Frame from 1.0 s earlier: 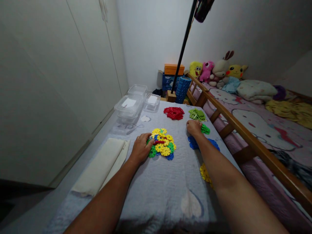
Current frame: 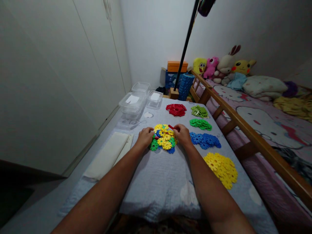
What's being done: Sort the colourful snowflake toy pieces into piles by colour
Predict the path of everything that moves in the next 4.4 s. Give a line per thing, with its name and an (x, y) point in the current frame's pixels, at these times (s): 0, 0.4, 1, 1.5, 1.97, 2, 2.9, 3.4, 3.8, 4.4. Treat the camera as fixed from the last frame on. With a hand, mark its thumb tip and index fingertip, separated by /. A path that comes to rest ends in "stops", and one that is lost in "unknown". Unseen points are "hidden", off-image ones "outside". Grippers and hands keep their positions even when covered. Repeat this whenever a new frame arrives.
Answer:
red toy stick: (171, 127) (173, 126) (185, 112) (184, 112) hidden hidden hidden hidden hidden hidden
yellow snowflake piece: hidden hidden hidden hidden hidden hidden (171, 131) (186, 135) (216, 156) (224, 164)
right hand: (175, 130)/(173, 130) (176, 130)/(175, 130) (185, 116)/(184, 115) (185, 114)/(183, 111) (182, 116)/(180, 113) (181, 117)/(179, 114) (174, 133)/(169, 130) (187, 134)/(186, 134) (217, 154)/(216, 153) (225, 163)/(223, 161)

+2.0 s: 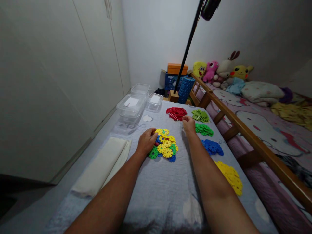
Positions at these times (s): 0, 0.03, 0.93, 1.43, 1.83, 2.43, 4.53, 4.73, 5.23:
yellow snowflake piece: hidden hidden (172, 137) (188, 142) (220, 166) (229, 175) hidden hidden hidden
yellow snowflake piece: hidden hidden hidden hidden hidden hidden (189, 150) (213, 159) (208, 171)
left hand: (157, 133)/(158, 132) (156, 134)/(158, 132) (154, 134)/(156, 131) (158, 137)/(160, 134) (159, 138)/(158, 134) (159, 138)/(157, 134) (155, 141)/(152, 133) stops
right hand: (183, 121)/(181, 118) (182, 121)/(180, 119) (175, 139)/(169, 135) (189, 141)/(188, 141) (222, 164)/(220, 163) (230, 173)/(227, 171) (193, 151)/(191, 150) (217, 159)/(213, 158) (212, 169)/(209, 168)

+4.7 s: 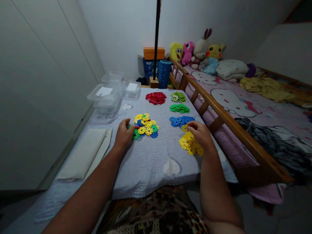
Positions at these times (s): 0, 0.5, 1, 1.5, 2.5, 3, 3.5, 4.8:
yellow snowflake piece: (185, 128) (182, 139) (180, 139) (180, 139) hidden hidden hidden hidden
yellow snowflake piece: (149, 131) (149, 131) (149, 131) (149, 130) (183, 132) (188, 136) hidden hidden
green snowflake piece: hidden hidden hidden hidden (154, 129) (154, 129) (154, 129) (176, 108)
left hand: (134, 125)/(131, 120) (134, 125)/(131, 121) (133, 125)/(131, 120) (132, 126)/(132, 122) (134, 129)/(135, 125) (135, 128)/(135, 125) (134, 128)/(135, 125) (144, 138)/(137, 123)
right hand: (187, 128)/(185, 128) (185, 137)/(183, 137) (183, 134)/(180, 134) (150, 132)/(150, 129) (183, 131)/(182, 131) (192, 138)/(190, 137) (183, 132)/(181, 131) (177, 110)/(177, 110)

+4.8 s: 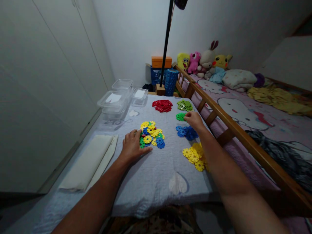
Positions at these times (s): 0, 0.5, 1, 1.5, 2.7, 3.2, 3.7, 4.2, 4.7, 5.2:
blue snowflake piece: (160, 142) (160, 142) (160, 142) (161, 140) (193, 128) (191, 128) hidden hidden hidden hidden
blue snowflake piece: (161, 146) (161, 146) (161, 146) (161, 146) (161, 146) (161, 146) (160, 143) (171, 134) (188, 130) (188, 131)
left hand: (149, 147)/(143, 131) (148, 146)/(144, 131) (148, 146)/(145, 131) (146, 144)/(143, 131) (146, 145)/(144, 132) (146, 146)/(144, 132) (146, 145)/(144, 131) (144, 146)/(141, 130) (138, 149)/(138, 136) (142, 145)/(141, 135)
right hand: (184, 119)/(184, 119) (186, 116)/(186, 115) (188, 115)/(186, 113) (161, 142)/(160, 139) (196, 128)/(194, 127) (192, 126)/(189, 125) (161, 146)/(161, 141) (175, 133)/(174, 133) (191, 129)/(190, 128) (192, 129)/(190, 127)

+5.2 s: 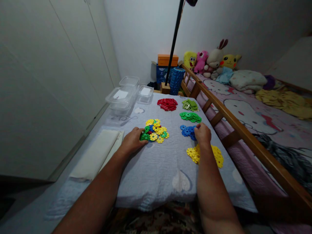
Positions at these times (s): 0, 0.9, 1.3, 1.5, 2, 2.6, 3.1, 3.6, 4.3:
red toy stick: hidden (153, 130) (161, 118) (169, 112) (169, 110) hidden hidden hidden hidden
yellow snowflake piece: hidden hidden (158, 124) (158, 124) (158, 124) (157, 123) (162, 122) (195, 133) (206, 147)
green snowflake piece: (145, 136) (146, 132) (145, 128) (145, 127) (146, 127) (146, 127) (146, 128) hidden hidden
left hand: (147, 141)/(146, 132) (146, 137)/(148, 128) (146, 133)/(146, 124) (146, 131)/(146, 124) (145, 131)/(146, 128) (145, 131)/(147, 128) (146, 131)/(147, 128) (156, 139)/(152, 127) (156, 144)/(154, 130)
right hand: (197, 129)/(195, 127) (153, 132)/(152, 132) (163, 120)/(162, 120) (170, 114)/(169, 113) (171, 113)/(169, 111) (161, 125)/(158, 122) (164, 122)/(161, 122) (195, 131)/(194, 130) (206, 147)/(204, 147)

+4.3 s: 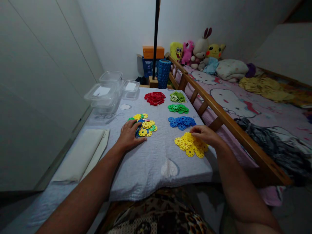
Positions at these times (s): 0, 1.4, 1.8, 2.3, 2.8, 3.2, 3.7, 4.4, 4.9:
red toy stick: (146, 120) (146, 120) (147, 121) (147, 118) (154, 108) (156, 104) hidden hidden hidden
yellow snowflake piece: hidden hidden hidden hidden (147, 125) (147, 125) (147, 125) (148, 124) (171, 124)
left hand: (145, 138)/(142, 124) (143, 137)/(138, 122) (142, 136)/(138, 121) (141, 134)/(137, 121) stops
right hand: (192, 135)/(190, 135) (151, 127)/(148, 123) (151, 123)/(146, 121) (152, 119)/(149, 118) (158, 109)/(156, 109) (158, 106)/(156, 105) (154, 110)/(152, 109) (150, 125)/(147, 123) (172, 123)/(172, 122)

